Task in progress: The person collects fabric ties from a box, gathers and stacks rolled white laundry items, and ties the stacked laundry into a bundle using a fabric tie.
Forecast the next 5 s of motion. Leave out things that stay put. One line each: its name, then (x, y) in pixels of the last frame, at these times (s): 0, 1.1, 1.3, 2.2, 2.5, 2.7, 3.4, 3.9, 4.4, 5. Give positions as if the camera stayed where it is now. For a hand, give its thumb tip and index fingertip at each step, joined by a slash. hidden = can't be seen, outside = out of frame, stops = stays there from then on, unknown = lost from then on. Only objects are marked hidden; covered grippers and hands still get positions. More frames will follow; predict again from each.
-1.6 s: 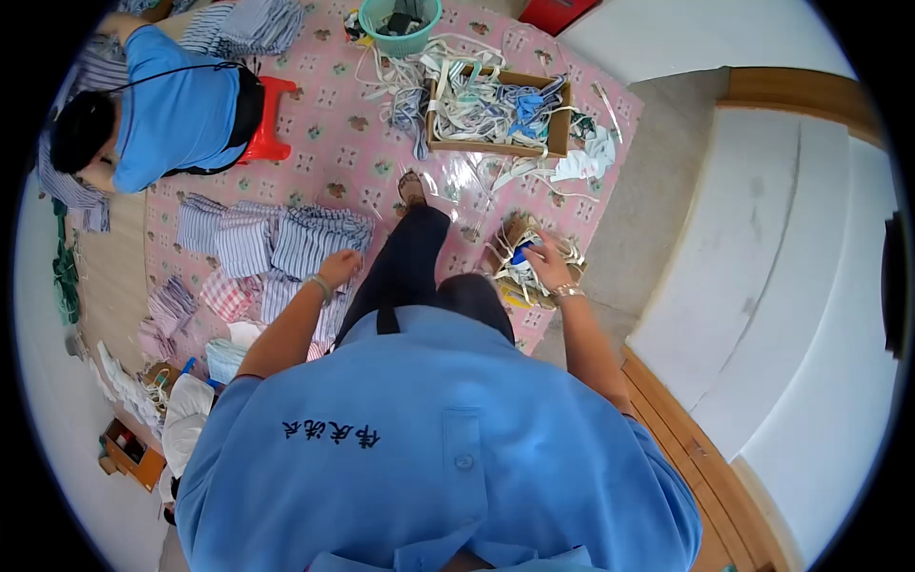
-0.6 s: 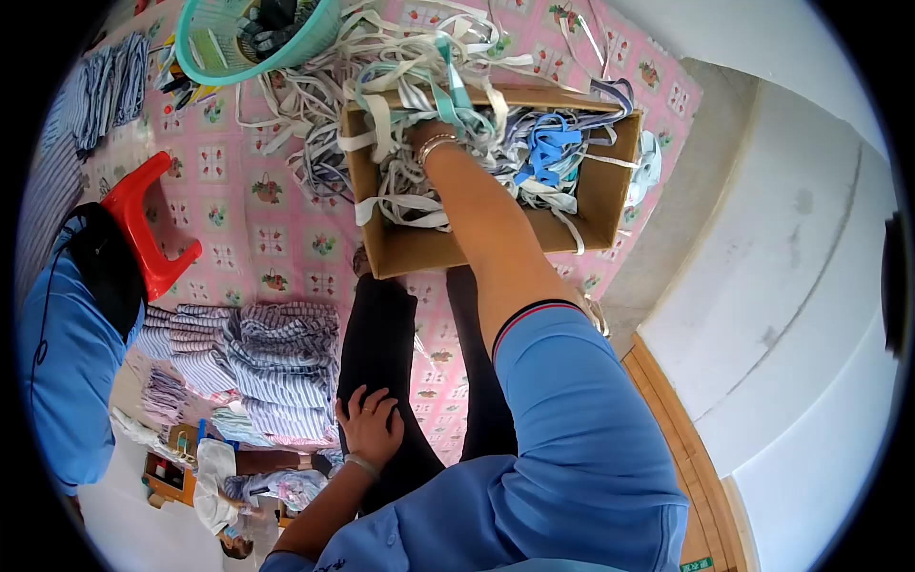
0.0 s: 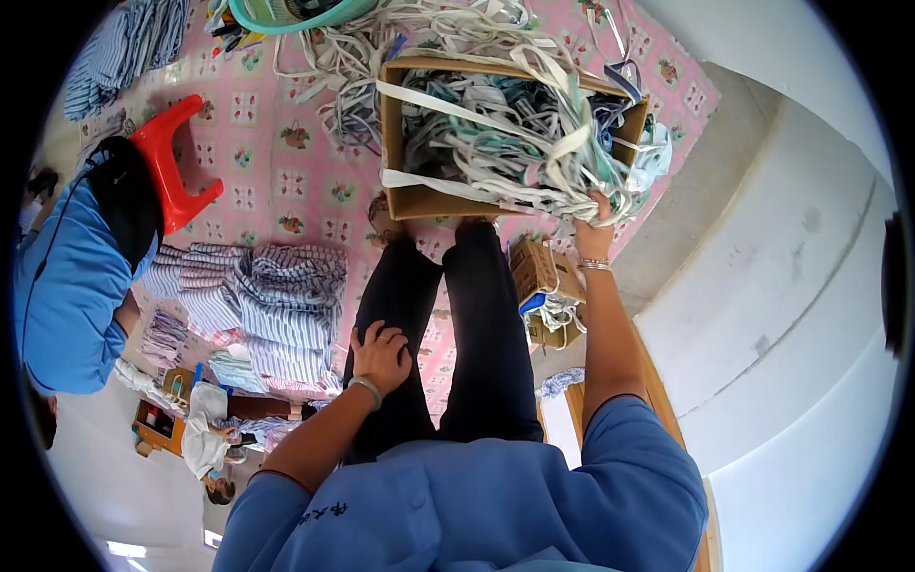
bunch of pink and blue-grey fabric ties: (622, 79) (612, 95) (527, 171) (286, 372) (287, 467) (369, 397) (403, 428) (191, 474) (250, 455) (408, 313)
tangle of white and green fabric ties: (543, 150) (480, 131) stops
left hand: (403, 351)/(403, 343) (403, 353)/(403, 343) (410, 301)/(425, 292) (269, 476)/(266, 489) (272, 456)/(288, 474) (316, 381)/(356, 384) (301, 343)/(333, 335) (111, 472)/(94, 458) (199, 433)/(210, 413) (405, 372)/(393, 368)
right hand: (573, 214)/(583, 193) (588, 106)/(592, 110) (468, 253)/(462, 244) (580, 142)/(571, 145) (541, 125)/(536, 134) (585, 159)/(586, 167) (473, 432)/(467, 415) (609, 349)/(611, 340) (547, 215)/(552, 196) (417, 173)/(410, 146)

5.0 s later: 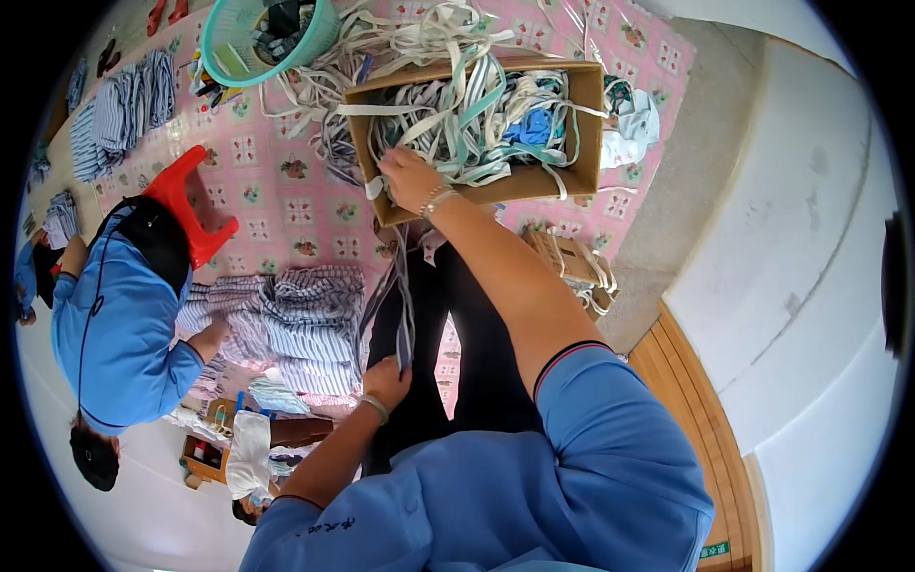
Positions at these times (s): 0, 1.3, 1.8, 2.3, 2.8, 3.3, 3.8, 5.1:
bunch of pink and blue-grey fabric ties: (397, 307) (392, 311) (364, 331) (258, 418) (228, 381) (326, 331) (438, 337) (316, 343)
tangle of white and green fabric ties: (450, 136) (483, 126) stops
left hand: (408, 366)/(398, 363) (405, 358)/(395, 359) (327, 334)/(410, 320) (187, 431)/(198, 430) (183, 446)/(193, 449) (303, 396)/(317, 399) (410, 355)/(453, 360) (299, 405)/(325, 385)
right hand: (389, 181)/(378, 159) (512, 131)/(510, 119) (389, 423)/(388, 414) (397, 539)/(403, 519) (628, 369)/(616, 344) (548, 155)/(548, 152) (444, 441)/(448, 431) (459, 121)/(466, 121)

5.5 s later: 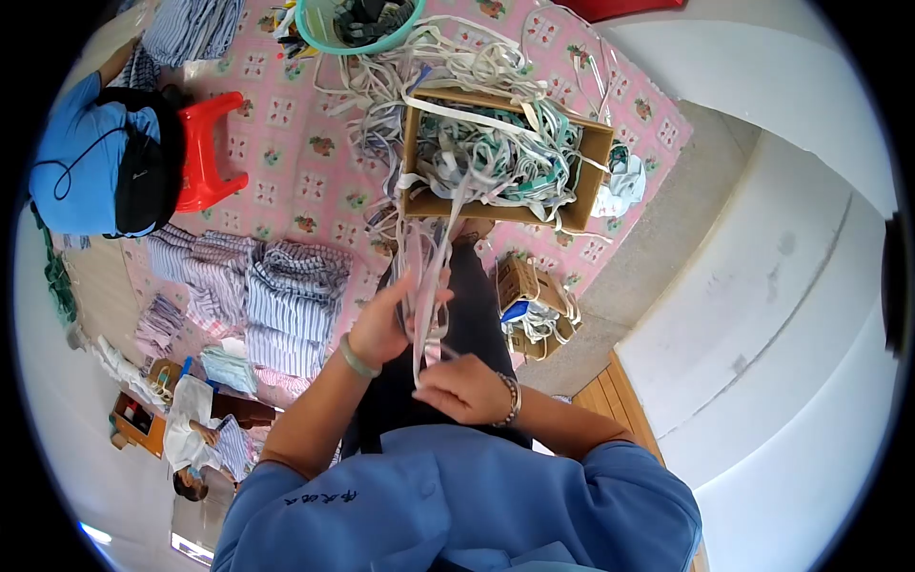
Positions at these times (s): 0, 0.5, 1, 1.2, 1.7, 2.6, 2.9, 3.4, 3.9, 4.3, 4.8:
bunch of pink and blue-grey fabric ties: (425, 279) (318, 343) (271, 282) (289, 272) (339, 317) (319, 467) (375, 464) (242, 395) (310, 306) (343, 277) (402, 289)
tangle of white and green fabric ties: (512, 157) (512, 157) (520, 155) (519, 159) (536, 179) (517, 158) stops
left hand: (406, 269)/(446, 273) (289, 465)/(322, 482) (216, 459)/(230, 472) (229, 410)/(243, 423) (306, 411)/(337, 417) (298, 506)/(329, 493) (387, 485)/(432, 464) (186, 496)/(201, 506) (277, 418)/(296, 421) (302, 353)/(319, 354) (403, 327)/(429, 330)
right hand: (422, 397)/(431, 393) (477, 348)/(478, 344) (493, 148)/(502, 137) (488, 167)/(503, 156) (592, 246)/(589, 233) (727, 365)/(725, 359) (483, 542)/(479, 529) (476, 420)/(469, 396) (473, 168)/(474, 159) (488, 140)/(486, 145) (419, 423)/(410, 410)

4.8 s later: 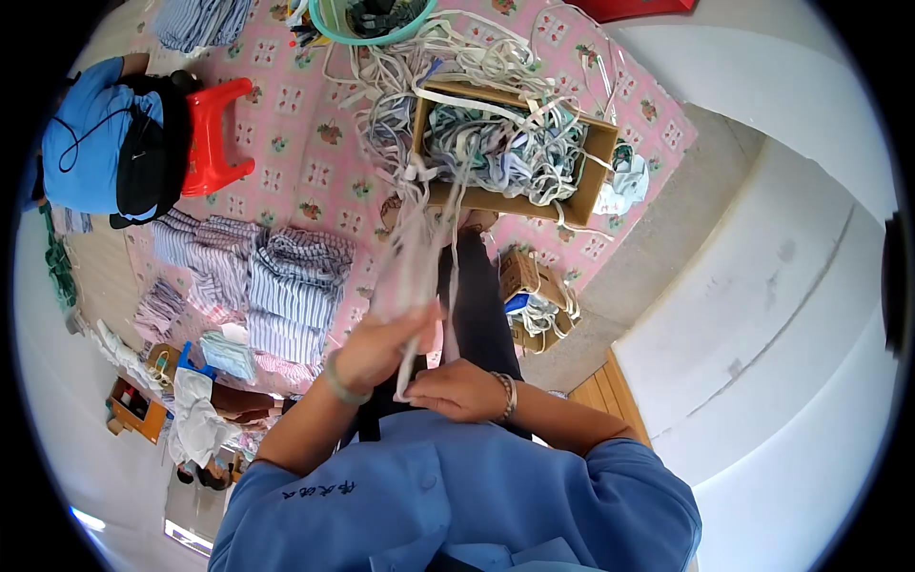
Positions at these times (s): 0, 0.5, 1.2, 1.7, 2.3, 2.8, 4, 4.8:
bunch of pink and blue-grey fabric ties: (410, 272) (218, 283) (361, 258) (194, 302) (370, 239) (407, 284) (296, 395) (194, 416)
left hand: (410, 307)/(435, 312) (133, 400)/(148, 412) (333, 295)/(346, 280) (116, 457)/(126, 452) (347, 284)/(374, 274) (388, 286)/(413, 294) (262, 448)/(269, 454) (141, 493)/(152, 489)
right hand: (421, 404)/(413, 391) (470, 157)/(470, 152) (372, 347)/(366, 332) (465, 146)/(471, 140) (396, 277)/(389, 271) (327, 473)/(332, 483) (491, 130)/(494, 141) (396, 358)/(390, 355)

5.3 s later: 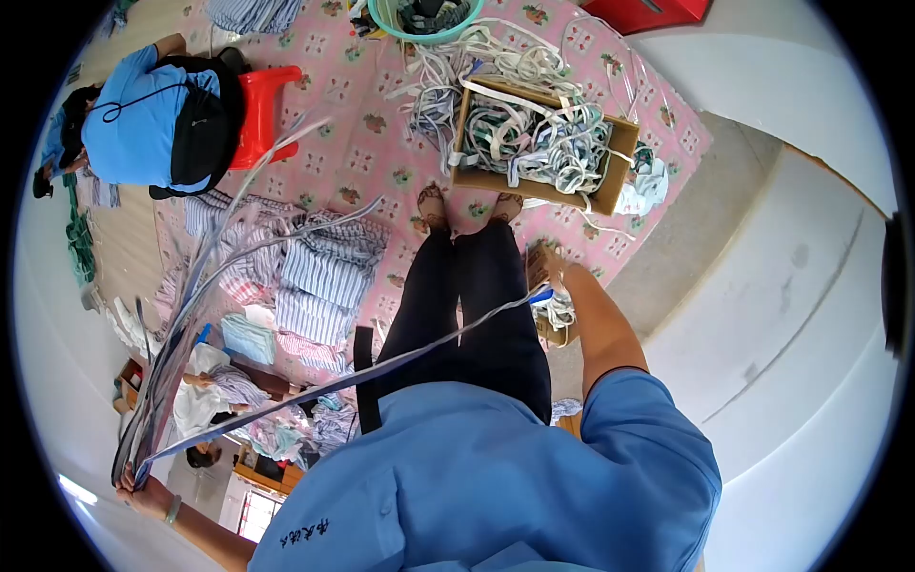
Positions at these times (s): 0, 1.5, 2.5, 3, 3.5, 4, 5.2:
bunch of pink and blue-grey fabric ties: (172, 365) (326, 304) (433, 205) (310, 258) (242, 302) (292, 276) (444, 245)
left hand: (117, 482)/(119, 473) (245, 416)/(266, 433) (411, 243)/(433, 244) (179, 417)/(207, 426) (141, 452)/(135, 433) (221, 363)/(230, 339) (438, 249)/(467, 260)
right hand: (548, 275)/(545, 269) (379, 219)/(374, 219) (437, 262)/(434, 253) (440, 331)/(436, 329) (475, 159)/(474, 147) (523, 130)/(521, 126) (438, 352)/(431, 349)

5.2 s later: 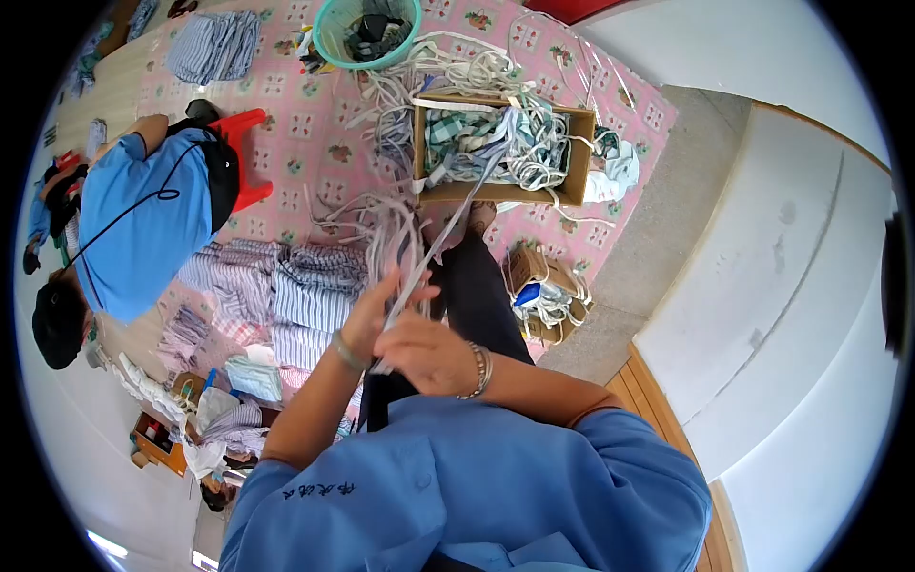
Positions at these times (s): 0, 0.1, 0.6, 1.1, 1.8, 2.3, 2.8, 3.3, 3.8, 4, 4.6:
bunch of pink and blue-grey fabric ties: (393, 265) (404, 263) (325, 239) (297, 318) (294, 327) (293, 361) (299, 517) outside outside outside outside
left hand: (394, 269)/(424, 275) (394, 258)/(427, 263) (263, 314)/(283, 330) (259, 417)/(265, 388) (220, 394)/(244, 398) (258, 415)/(271, 411) outside outside outside outside outside
right hand: (396, 363)/(386, 361) (381, 408)/(369, 407) (421, 329)/(409, 361) (262, 377)/(275, 359) (387, 388)/(393, 372) (448, 366)/(457, 306) (521, 355)/(529, 355) (380, 541)/(358, 532) (396, 569)/(385, 564) (364, 562)/(362, 559) (288, 564)/(291, 562)

